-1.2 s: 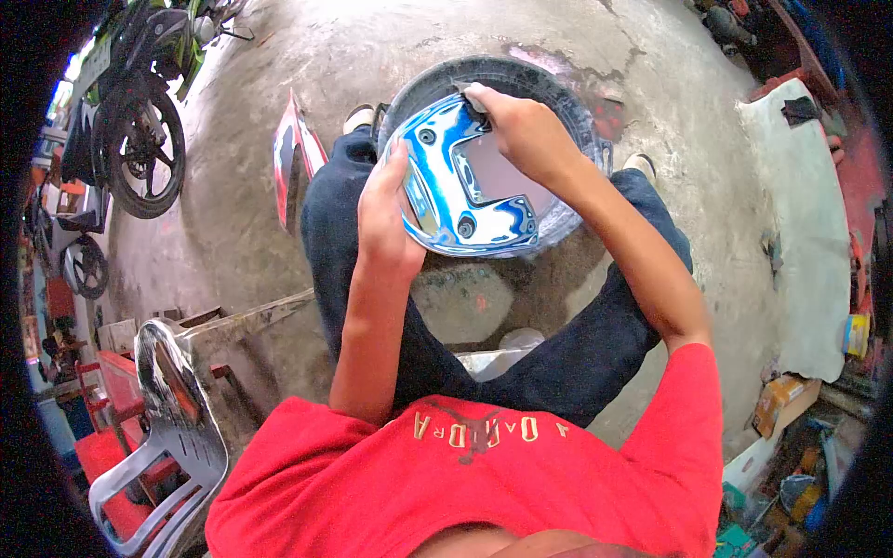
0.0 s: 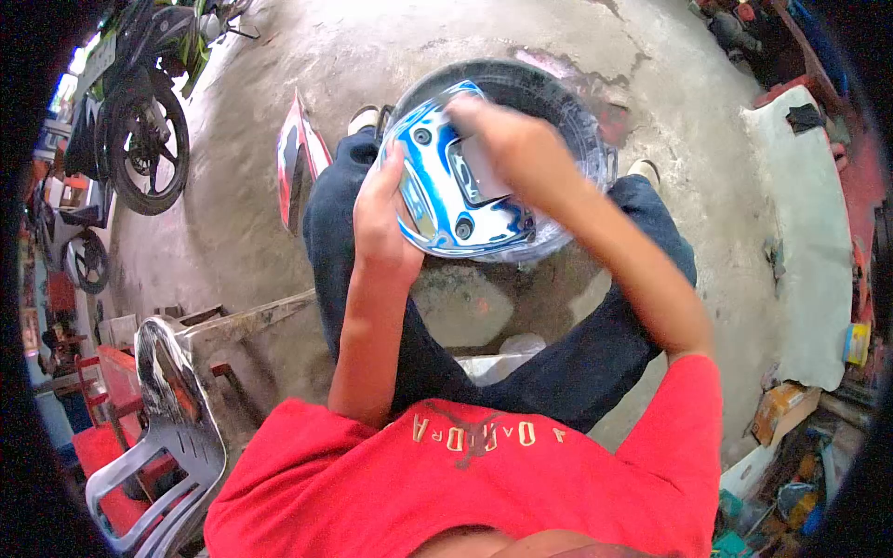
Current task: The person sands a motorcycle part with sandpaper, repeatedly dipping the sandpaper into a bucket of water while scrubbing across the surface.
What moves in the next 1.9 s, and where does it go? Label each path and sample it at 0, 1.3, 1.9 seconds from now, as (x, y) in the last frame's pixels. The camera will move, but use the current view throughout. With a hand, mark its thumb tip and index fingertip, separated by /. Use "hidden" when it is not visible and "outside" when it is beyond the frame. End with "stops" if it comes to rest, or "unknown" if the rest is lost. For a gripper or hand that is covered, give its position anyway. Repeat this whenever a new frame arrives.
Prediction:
blue and white motorcycle panel: (438, 187) (425, 186) (399, 190)
dark piece of sandpaper: (465, 119) (497, 124) (499, 178)
left hand: (390, 144)/(420, 118) (382, 143)/(410, 122) (353, 147)/(381, 128)
right hand: (484, 144)/(456, 115) (495, 116)/(500, 111) (511, 176)/(511, 172)

